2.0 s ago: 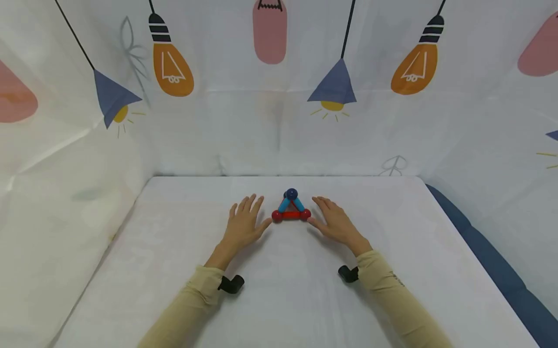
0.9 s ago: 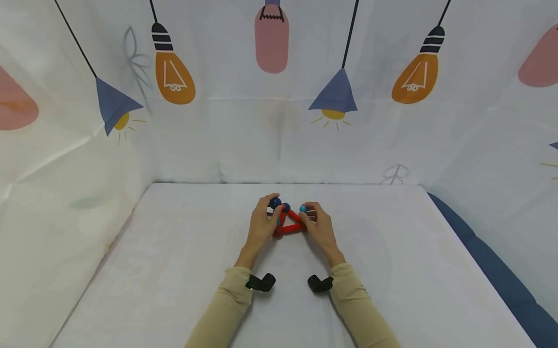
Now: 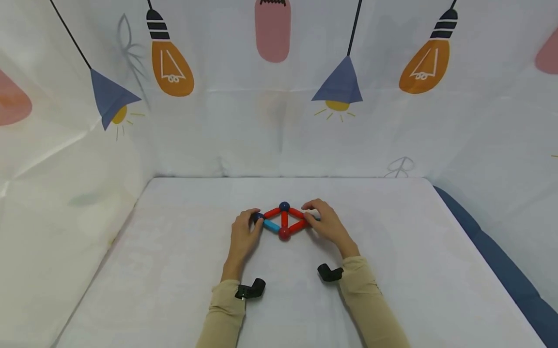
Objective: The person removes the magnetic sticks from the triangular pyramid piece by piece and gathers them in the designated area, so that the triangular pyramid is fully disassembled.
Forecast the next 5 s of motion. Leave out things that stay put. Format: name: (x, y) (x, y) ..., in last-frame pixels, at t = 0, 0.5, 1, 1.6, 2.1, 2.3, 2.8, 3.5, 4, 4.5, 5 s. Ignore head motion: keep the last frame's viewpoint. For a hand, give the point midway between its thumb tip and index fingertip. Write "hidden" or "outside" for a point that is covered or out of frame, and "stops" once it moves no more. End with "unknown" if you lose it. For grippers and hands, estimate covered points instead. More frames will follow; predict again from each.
dark blue magnetic ball: (257, 217) (258, 219) (260, 222) (259, 223) (257, 216) (258, 206) (278, 191) (278, 199) stops
dark blue magnetic ball: (284, 207) (284, 207) (284, 207) (284, 207) (284, 207) (284, 207) (284, 207) (284, 207) (284, 207) (296, 208) (298, 209)
red magnetic ball: (284, 234) (284, 234) (284, 234) hidden hidden hidden hidden (303, 229) (295, 232) stops
red magnetic ball: (308, 219) (308, 219) (308, 219) (308, 219) (308, 219) (308, 219) (308, 219) (308, 219) (308, 219) (324, 220) (327, 222)
light blue magnetic stick: (271, 226) (273, 228) (274, 228) (273, 227) (272, 232) (273, 233) (275, 237) (278, 236) (277, 235) (258, 222) (254, 218)
light blue magnetic stick: (317, 217) (330, 225) (330, 225) (330, 225) (330, 225) (330, 225) (330, 225) (330, 225) (330, 225) (337, 226) (340, 229)
red magnetic stick: (272, 213) (269, 216) (273, 212) (277, 213) (277, 213) (277, 213) (277, 213) (277, 213) (277, 213) (282, 214) (285, 214)
red magnetic stick: (284, 220) (284, 220) (284, 220) (284, 220) (284, 220) (284, 220) (284, 220) (284, 220) (284, 220) (297, 217) (299, 219)
red magnetic stick: (296, 213) (296, 213) (296, 213) (296, 213) (296, 213) (296, 213) (296, 213) (296, 213) (296, 213) (308, 213) (308, 214)
left hand: (261, 217) (262, 219) (262, 221) (262, 221) (260, 215) (261, 205) (282, 191) (273, 217) (280, 238) (260, 223) (256, 217)
right hand: (304, 214) (272, 216) (273, 213) (274, 229) (274, 235) (275, 236) (276, 240) (287, 236) (288, 239) (293, 240) (295, 239)

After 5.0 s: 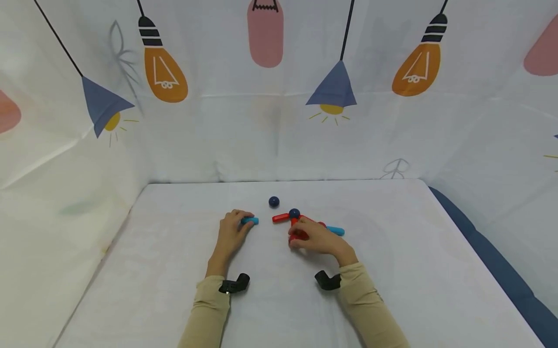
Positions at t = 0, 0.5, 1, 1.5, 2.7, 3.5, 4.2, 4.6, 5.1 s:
dark blue magnetic ball: (294, 214) (293, 214) (291, 219) (290, 220) (285, 226) (277, 229) (278, 227) (280, 225) (280, 200)
red magnetic ball: (295, 239) (294, 242) (296, 248) (296, 250) (296, 256) (300, 251) hidden hidden hidden
red magnetic stick: (281, 217) (280, 218) (279, 224) (267, 226) hidden (246, 226) stops
red magnetic stick: (295, 223) (294, 228) (294, 233) (292, 235) (291, 240) (288, 240) (286, 236) stops
left hand: (252, 221) (276, 220) (284, 224) (271, 227) (265, 218) (280, 232) (280, 229) (282, 227) (283, 202)
right hand: (291, 241) (299, 219) (299, 223) (297, 224) (293, 229) (299, 225) (285, 240) stops

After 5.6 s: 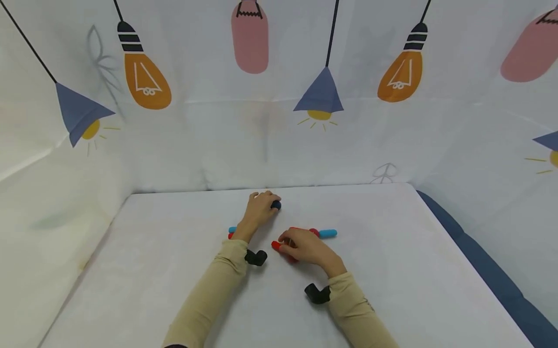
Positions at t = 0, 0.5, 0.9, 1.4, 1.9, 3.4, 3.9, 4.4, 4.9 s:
red magnetic ball: hidden (294, 250) (284, 242) (282, 242) (284, 242) (274, 241) (281, 235) (284, 204) (286, 205)
red magnetic stick: (280, 248) (279, 247) (270, 244) (267, 245) (247, 242) (235, 241) stops
left hand: (279, 205) (277, 217) (271, 247) (270, 248) (250, 245) (276, 243) (284, 238) (287, 206) (290, 205)
right hand: (280, 248) (283, 255) (278, 248) (277, 248) (278, 247) (281, 243) (289, 240) (287, 246) (279, 248)

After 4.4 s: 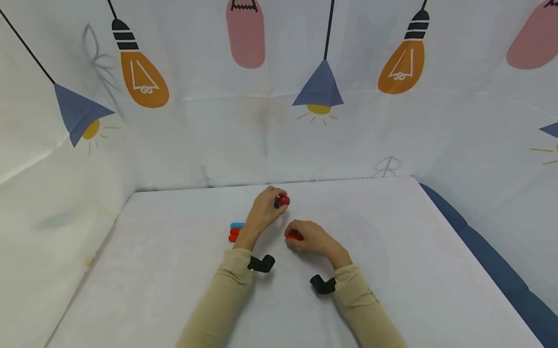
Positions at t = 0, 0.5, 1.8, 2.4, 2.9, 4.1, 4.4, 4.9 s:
light blue magnetic stick: hidden hidden (284, 231) (278, 236) (278, 237) (265, 247) (243, 246) (236, 250)
red magnetic stick: hidden hidden (279, 245) (271, 244) (240, 247) (234, 243) stops
red magnetic stick: (294, 236) (289, 242) (304, 255) (303, 233) (302, 233) hidden hidden (304, 241)
left hand: (287, 203) (291, 201) (278, 248) (271, 247) (238, 249) (267, 249) (245, 249) (235, 252)

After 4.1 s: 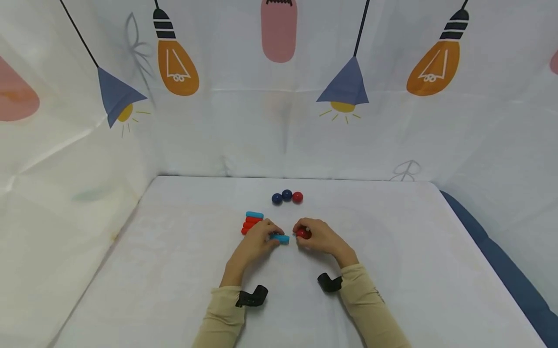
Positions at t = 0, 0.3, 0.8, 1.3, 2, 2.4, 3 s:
red magnetic ball: (303, 233) (302, 233) (305, 235) (298, 237) (302, 208) (313, 195) (313, 196)
light blue magnetic stick: (280, 239) (259, 235) (251, 239) stops
left hand: (281, 241) (260, 239) (250, 241) (298, 239) (306, 209) (316, 196) (317, 207)
right hand: (298, 238) (297, 239) (309, 240) (309, 246) (312, 251) (315, 250) (324, 239)

